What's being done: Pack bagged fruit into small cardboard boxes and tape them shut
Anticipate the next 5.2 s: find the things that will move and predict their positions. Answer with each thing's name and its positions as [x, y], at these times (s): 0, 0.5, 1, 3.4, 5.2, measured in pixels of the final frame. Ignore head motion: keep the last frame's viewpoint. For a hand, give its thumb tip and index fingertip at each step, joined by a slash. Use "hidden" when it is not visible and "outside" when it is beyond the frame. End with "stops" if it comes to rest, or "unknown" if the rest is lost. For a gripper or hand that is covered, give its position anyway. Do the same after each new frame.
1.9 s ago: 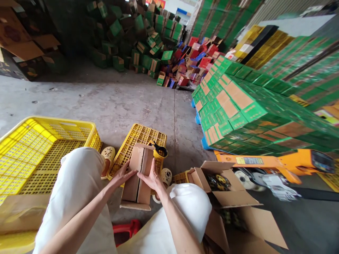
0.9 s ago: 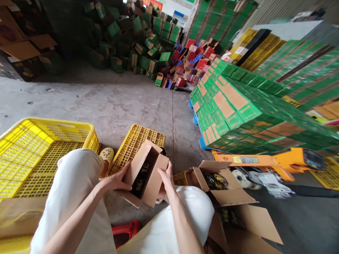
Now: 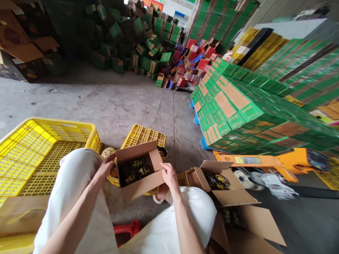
left hand: [119, 159]/[119, 153] [127, 163]/[124, 156] [124, 160]/[122, 155] unknown
right hand: [163, 168]/[158, 163] [166, 177]/[160, 170] [161, 167]/[162, 166] [151, 164]/[150, 165] [150, 168]/[151, 171]

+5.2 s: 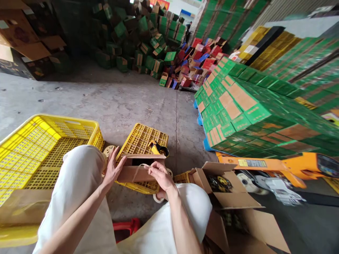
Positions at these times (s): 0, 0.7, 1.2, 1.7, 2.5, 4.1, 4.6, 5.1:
strip of clear packing tape: [141, 167] [136, 173] hidden hidden [24, 205] stops
left hand: [127, 156]/[122, 147] [136, 177]/[137, 181] unknown
right hand: [151, 167]/[152, 170] [145, 171]/[143, 169] [162, 161]/[160, 158] [157, 162]/[158, 155] [153, 168]/[153, 162] [159, 162]/[159, 163] unknown

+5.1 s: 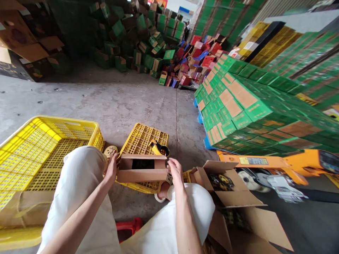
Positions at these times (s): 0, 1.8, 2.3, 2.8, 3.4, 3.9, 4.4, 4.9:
right hand: [169, 160]/[166, 159] [167, 171]/[170, 162] [165, 169]/[169, 162] [164, 169]/[169, 162] [163, 169]/[170, 161] [170, 181]/[171, 161] [162, 170]/[174, 158] [164, 170]/[163, 166]

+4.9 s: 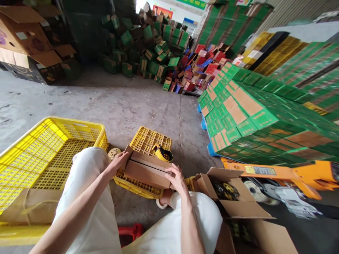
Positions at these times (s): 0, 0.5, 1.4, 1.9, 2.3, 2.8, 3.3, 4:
left hand: [130, 152]/[130, 153] [135, 159]/[131, 152] [137, 159]/[135, 153] [127, 148]/[128, 151] unknown
right hand: [167, 175]/[166, 170] [167, 174]/[165, 170] [165, 170]/[168, 160] [168, 178]/[169, 169] [163, 194]/[163, 173] [164, 171]/[168, 159] unknown

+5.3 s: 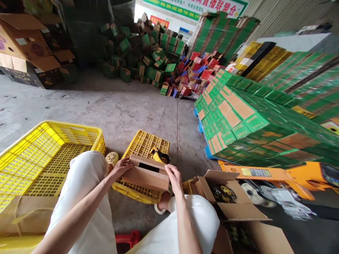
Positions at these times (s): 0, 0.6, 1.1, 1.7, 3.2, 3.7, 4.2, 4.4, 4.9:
left hand: [134, 165]/[131, 159] [135, 161]/[131, 157] [132, 157]/[131, 158] unknown
right hand: [168, 165]/[164, 165] [162, 167]/[165, 163] [171, 168]/[167, 171] [158, 181]/[168, 162] [172, 174]/[169, 164] [171, 190]/[167, 169] [165, 178]/[168, 167] [165, 178]/[168, 168] [167, 174]/[171, 165]

